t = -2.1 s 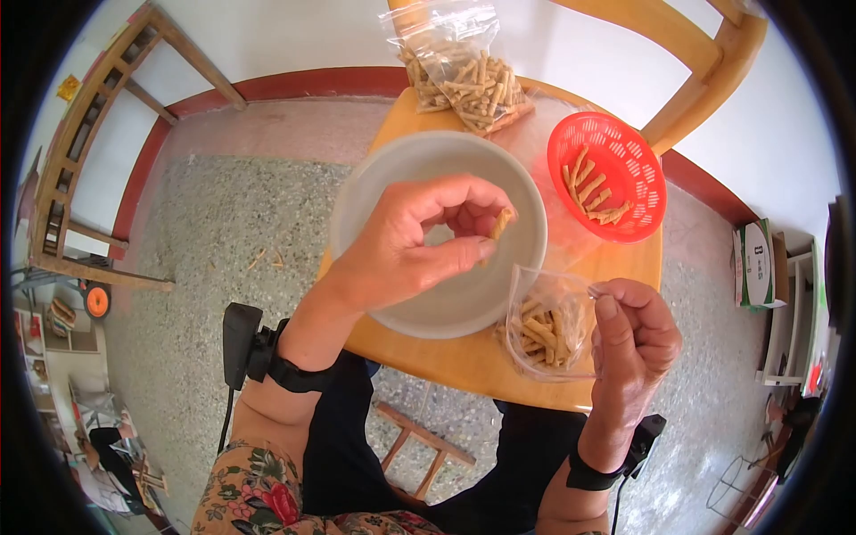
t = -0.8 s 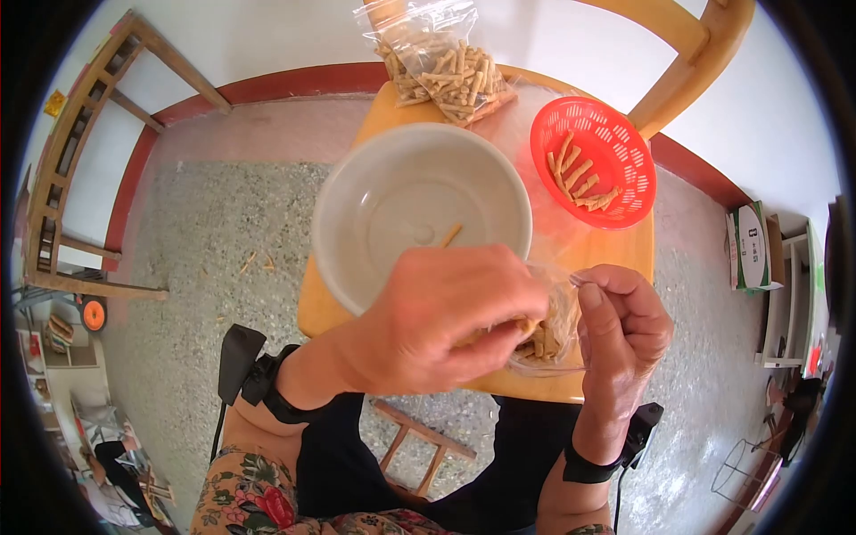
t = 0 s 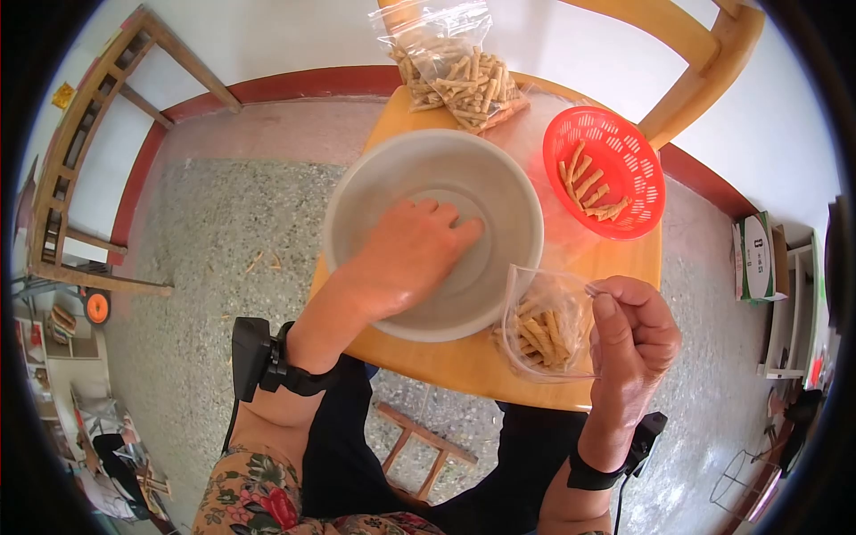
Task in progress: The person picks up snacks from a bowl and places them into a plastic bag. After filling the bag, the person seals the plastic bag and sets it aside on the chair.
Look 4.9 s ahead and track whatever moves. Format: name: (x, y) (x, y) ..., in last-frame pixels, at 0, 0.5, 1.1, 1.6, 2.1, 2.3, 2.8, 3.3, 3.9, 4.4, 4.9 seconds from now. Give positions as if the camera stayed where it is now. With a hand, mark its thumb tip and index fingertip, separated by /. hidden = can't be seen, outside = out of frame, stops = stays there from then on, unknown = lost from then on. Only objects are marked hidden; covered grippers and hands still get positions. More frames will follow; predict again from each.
clear zip bag of snack sticks: (547, 325) (543, 330) (544, 328) (544, 328) (541, 327) (543, 326) (543, 327) (542, 328) (554, 346) (544, 332) (542, 333)
tan snack stick: (470, 247) (474, 246) (496, 222) (483, 216) (475, 212) (465, 203) (458, 213) (468, 220) (535, 323) hidden hidden
left hand: (443, 243)/(458, 231) (444, 258)/(446, 253) (475, 242)/(494, 223) (485, 241)/(492, 236) (477, 223)/(486, 227) (470, 216)/(485, 209) (485, 222)/(506, 209) (496, 233)/(499, 220) (543, 321)/(550, 296) (511, 291)/(535, 267) (498, 296)/(522, 283)

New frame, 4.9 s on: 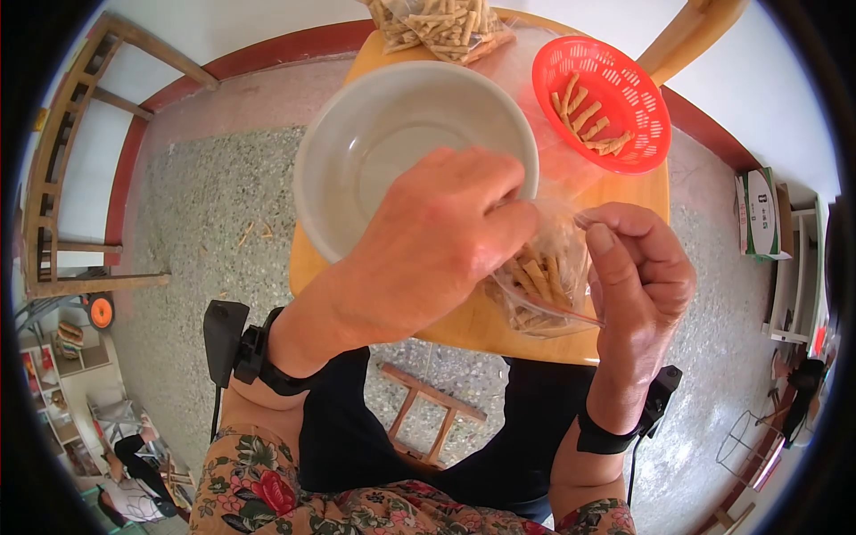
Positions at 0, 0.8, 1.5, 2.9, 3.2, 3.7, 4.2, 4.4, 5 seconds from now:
clear zip bag of snack sticks: (544, 277) (539, 274) (560, 302) (583, 346) (599, 332) (576, 322) (575, 299) (577, 300) (573, 291)
left hand: (489, 235)/(517, 218) (512, 238)/(516, 192) (503, 269)/(524, 248) (503, 295)/(510, 282) (521, 264)/(528, 264) (478, 238)/(499, 259) (477, 198)/(494, 216) (484, 193)/(499, 216) (471, 221)/(479, 223)
right hand: (597, 234)/(596, 214) (597, 232)/(596, 215) (615, 258)/(608, 248) (644, 357)/(657, 347) (646, 340)/(662, 329) (663, 284)/(664, 271) (662, 278)/(667, 256) (665, 285)/(669, 271) (693, 286)/(680, 270)

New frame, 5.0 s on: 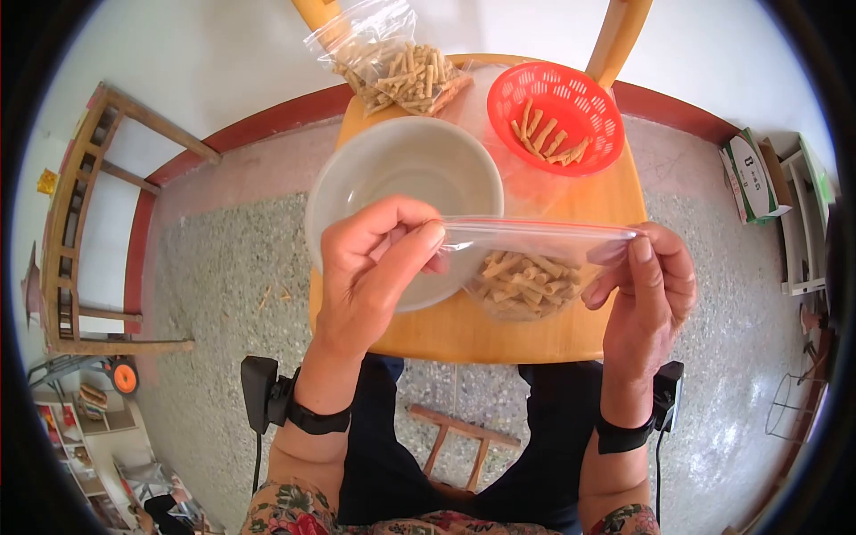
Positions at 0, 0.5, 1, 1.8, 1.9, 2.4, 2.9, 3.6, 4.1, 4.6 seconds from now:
clear zip bag of snack sticks: (527, 270) (518, 278) (523, 293) (525, 323) (525, 325) (517, 297) (517, 299) (522, 314) (531, 297) (536, 316)
left hand: (433, 231)/(441, 233) (472, 256)/(469, 237) (481, 264)/(476, 253) (519, 296)/(518, 284) (519, 301)/(521, 289) (481, 271)/(477, 255) (479, 267)/(478, 260) (512, 293)/(498, 283) (503, 281)/(492, 270) (525, 297)/(516, 285)
right hand: (643, 243)/(627, 233) (633, 243)/(620, 233) (575, 274)/(587, 257) (543, 315)/(551, 269) (542, 315)/(549, 284) (567, 278)/(572, 277) (568, 278)/(574, 277) (550, 290)/(551, 286) (589, 256)/(585, 255) (552, 283)/(553, 279)

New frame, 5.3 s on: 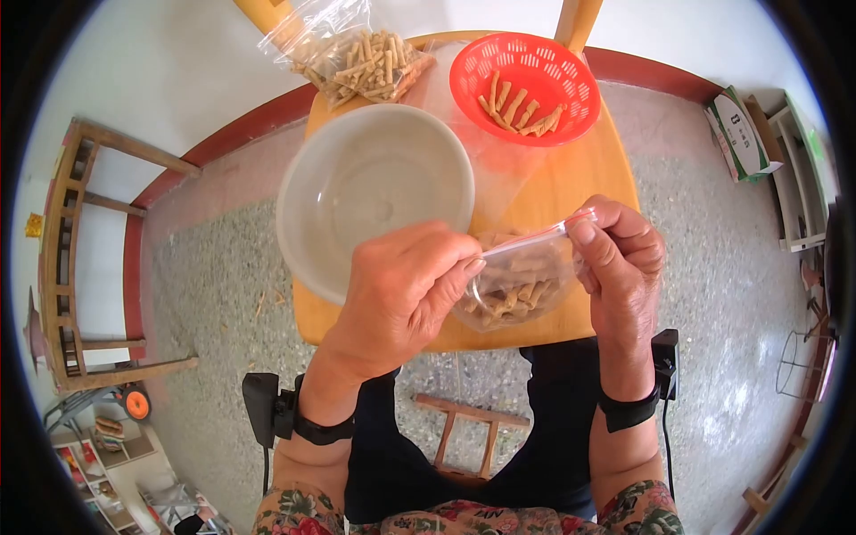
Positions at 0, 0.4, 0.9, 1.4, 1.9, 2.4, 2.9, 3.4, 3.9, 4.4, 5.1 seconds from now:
clear zip bag of snack sticks: (516, 280) (517, 280) (507, 271) (511, 282) (527, 291) (542, 340) (544, 338) (539, 331) (502, 293) (488, 287) (486, 300)
left hand: (476, 262)/(470, 258) (470, 259)/(463, 255) (426, 236)/(430, 238) (487, 269)/(474, 255) (516, 285)/(515, 271) (532, 311)/(526, 315) (521, 294)/(510, 293) (521, 276)/(508, 282) (430, 278)/(428, 281) (385, 271)/(398, 273) (453, 297)/(443, 278)
right hand: (576, 231)/(578, 230) (564, 237)/(566, 239) (575, 222)/(577, 232) (538, 253)/(546, 246) (540, 279)/(542, 268) (571, 261)/(554, 266) (572, 259)/(556, 262) (551, 245)/(544, 244) (575, 197)/(560, 202) (570, 186)/(552, 193) (530, 222)/(515, 224)

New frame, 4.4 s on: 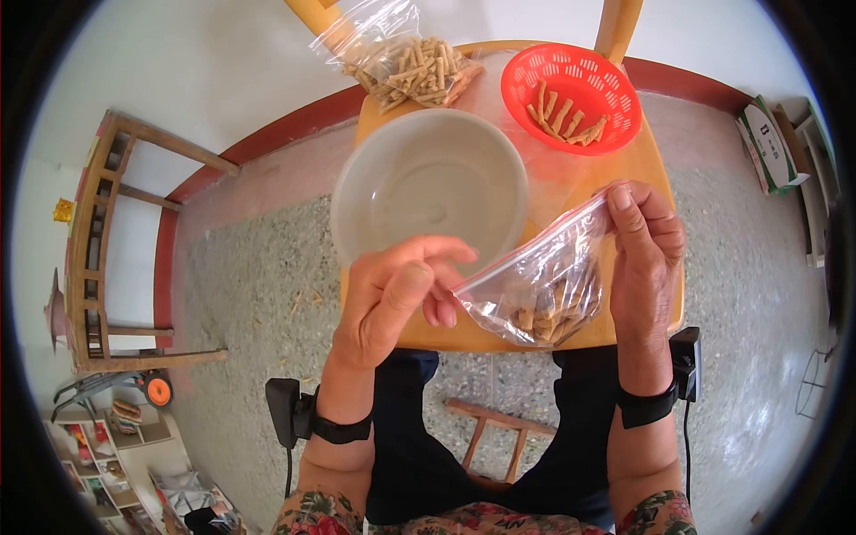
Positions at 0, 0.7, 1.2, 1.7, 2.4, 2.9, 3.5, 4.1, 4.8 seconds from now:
clear zip bag of snack sticks: (546, 284) (546, 294) (616, 295) (598, 208) (567, 218) (468, 187) (425, 198) (383, 261) (394, 255)
left hand: (451, 264)/(461, 267) (515, 290)/(505, 272) (596, 281)/(588, 274) (607, 144)/(602, 161) (426, 128)/(451, 151) (371, 177)/(416, 172) (379, 209)/(396, 170) (357, 231)/(359, 166) (370, 259)/(354, 167)
right hand: (622, 191)/(605, 197) (588, 222)/(574, 224) (632, 193)/(577, 197) (663, 215)/(579, 181) (652, 227)/(611, 171) (510, 144)/(512, 90) (497, 156)/(484, 134) (439, 244)/(423, 216) (387, 292)/(407, 194)

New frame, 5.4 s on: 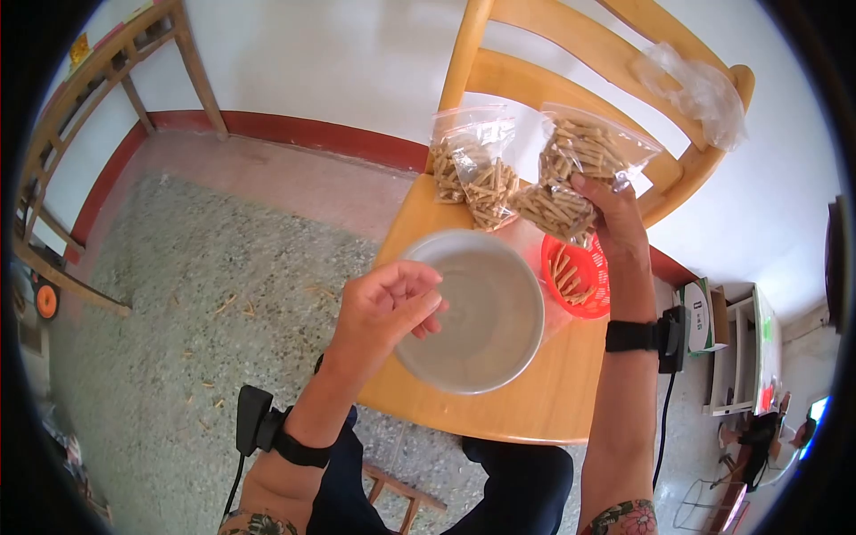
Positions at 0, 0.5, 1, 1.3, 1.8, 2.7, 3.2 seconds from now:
clear zip bag of snack sticks: (578, 171) (500, 188) (494, 193) (494, 195) (491, 192) (492, 200) (470, 185)
left hand: (436, 297)/(441, 285) (447, 308)/(448, 296) (448, 311)/(448, 299) (447, 312)/(447, 302) (447, 312)/(449, 303) (422, 288)/(427, 281) (421, 290)/(425, 282)
right hand: (580, 179)/(579, 153) (503, 190)/(502, 166) (501, 202)/(528, 179) (492, 217)/(518, 187) (492, 226)/(494, 200) (506, 202)/(510, 193) (493, 181)/(496, 181)

